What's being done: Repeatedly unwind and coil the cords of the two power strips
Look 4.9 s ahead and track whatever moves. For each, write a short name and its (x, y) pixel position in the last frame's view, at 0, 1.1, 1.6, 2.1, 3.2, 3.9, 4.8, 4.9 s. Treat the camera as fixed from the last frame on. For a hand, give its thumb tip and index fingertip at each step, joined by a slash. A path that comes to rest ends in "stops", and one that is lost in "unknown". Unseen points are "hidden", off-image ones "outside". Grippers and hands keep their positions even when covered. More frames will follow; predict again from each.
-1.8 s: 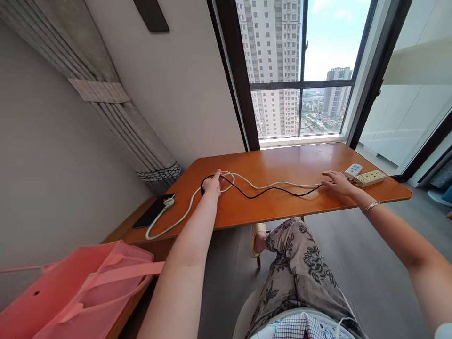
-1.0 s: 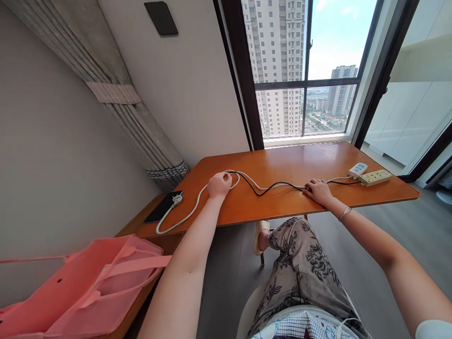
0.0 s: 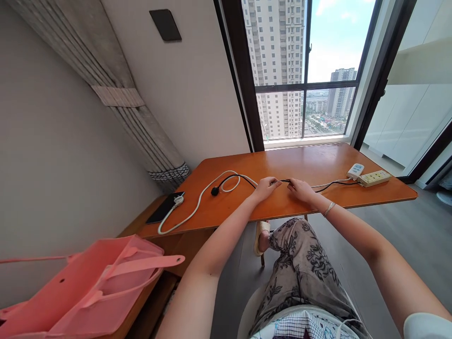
cream power strip with black cord: (374, 177) (337, 187) (340, 185) (325, 191) (296, 197) (291, 213) (270, 203) (273, 206)
white power strip with white cord: (356, 170) (323, 179) (313, 183) (306, 192) (277, 192) (277, 210) (283, 190) (289, 200)
left hand: (282, 182)/(279, 187) (264, 180)/(261, 175) (273, 175)/(272, 179) (308, 175)/(296, 167) (276, 174)/(277, 171) (285, 181)/(281, 181) (282, 159)/(277, 163) (291, 164)/(286, 165)
right hand: (289, 186)/(286, 180) (307, 73)/(296, 93) (316, 50)/(304, 74) unknown

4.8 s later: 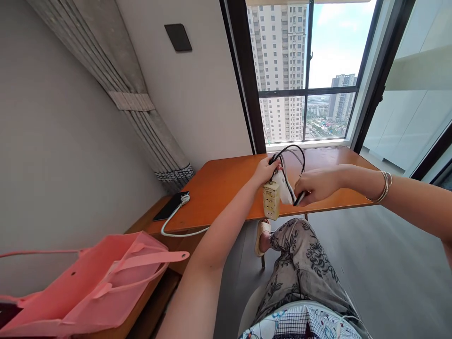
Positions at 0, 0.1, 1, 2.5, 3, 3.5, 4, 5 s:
cream power strip with black cord: (271, 201) (275, 202) (284, 213) (273, 202) (267, 201) (266, 197) (267, 200) (277, 202)
white power strip with white cord: (284, 188) (289, 197) (297, 205) (286, 185) (282, 184) (276, 180) (280, 183) (302, 201)
left hand: (283, 159)/(278, 163) (291, 164)/(286, 165) (301, 172)/(296, 174) (279, 156)/(277, 159) (269, 155)/(268, 159) (260, 152)/(258, 159) (265, 153)/(263, 160) (280, 152)/(293, 164)
right hand: (302, 205)/(303, 205) (287, 195)/(293, 195) (300, 157)/(300, 157) (300, 187)/(304, 176) (317, 183)/(318, 187) (326, 196)/(323, 191) (337, 176)/(331, 170) (287, 133)/(286, 129)

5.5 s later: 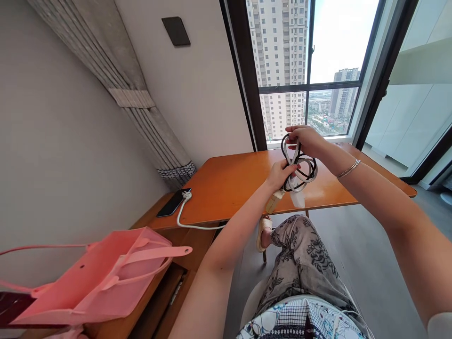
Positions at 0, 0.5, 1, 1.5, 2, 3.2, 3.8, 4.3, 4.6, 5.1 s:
cream power strip with black cord: (274, 201) (272, 199) (272, 199) (273, 196) (278, 191) (279, 197) (279, 199) (279, 200) (282, 208) (291, 208)
white power strip with white cord: (297, 196) (297, 196) (292, 197) (291, 193) (299, 192) (301, 201) (300, 204) (300, 202) (308, 198) (306, 192)
left hand: (298, 164)/(298, 167) (285, 157)/(286, 166) (294, 164)/(289, 169) (294, 168)/(291, 169) (296, 160)/(294, 152) (301, 172)/(299, 162) (302, 173)/(301, 162) (300, 174)/(296, 165) (301, 157)/(295, 152) (296, 155)/(288, 152)
right hand: (288, 137)/(286, 131) (303, 157)/(290, 152) (302, 158)/(300, 152) (301, 158)/(300, 153) (304, 149)/(305, 145) (299, 162)/(301, 154) (305, 170)/(298, 157) (305, 160)/(299, 156) (307, 160)/(303, 155) (287, 177)/(290, 142)

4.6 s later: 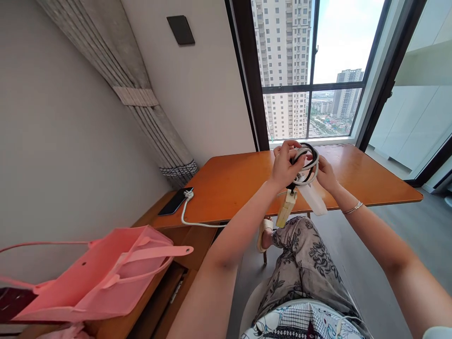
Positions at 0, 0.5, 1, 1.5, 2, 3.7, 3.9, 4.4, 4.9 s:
cream power strip with black cord: (286, 208) (296, 209) (290, 204) (293, 191) (311, 185) (257, 196) (246, 190) (232, 182) (224, 192)
white power strip with white cord: (313, 199) (312, 193) (306, 192) (312, 180) (328, 172) (265, 180) (252, 173) (237, 177) (240, 176)
left hand: (306, 157)/(300, 152) (302, 155)/(293, 151) (284, 143)/(280, 141) (261, 161)/(261, 160) (239, 192)/(231, 193) (269, 179)/(263, 172) (255, 173)/(246, 166) (240, 182)/(227, 168) (248, 183)/(234, 168)
right hand: (312, 160)/(308, 155) (291, 177)/(296, 142) (293, 182)/(289, 151) (303, 154)/(303, 154) (330, 142)/(322, 149) (266, 158)/(260, 166) (261, 173)/(262, 175) (271, 196)/(271, 192) (275, 196)/(273, 192)

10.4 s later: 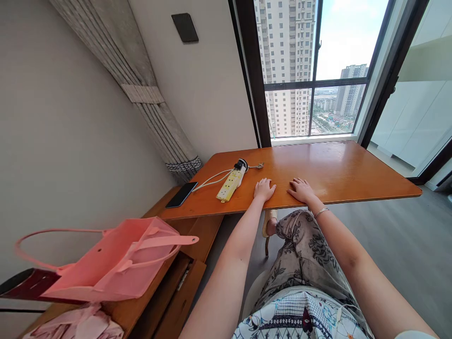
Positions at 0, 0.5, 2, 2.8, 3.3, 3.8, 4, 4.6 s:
cream power strip with black cord: (230, 186) (230, 186) (242, 177) (279, 181) (276, 182) (274, 182) (274, 180) (259, 188)
white power strip with white cord: (240, 177) (240, 177) (250, 170) (289, 182) (286, 182) (285, 181) (285, 177) (278, 188)
left hand: (274, 185)/(271, 181) (274, 185)/(271, 181) (250, 180)/(242, 173) (280, 192)/(277, 179) (275, 192)/(274, 179) (271, 191)/(272, 179) (275, 188)/(271, 174) (289, 170)/(291, 166)
right hand: (287, 189)/(289, 183) (287, 189)/(289, 183) (287, 189)/(289, 183) (295, 170)/(303, 156) (293, 171)/(300, 159) (299, 167)/(300, 162) (297, 165)/(299, 160) (291, 173)/(295, 155)

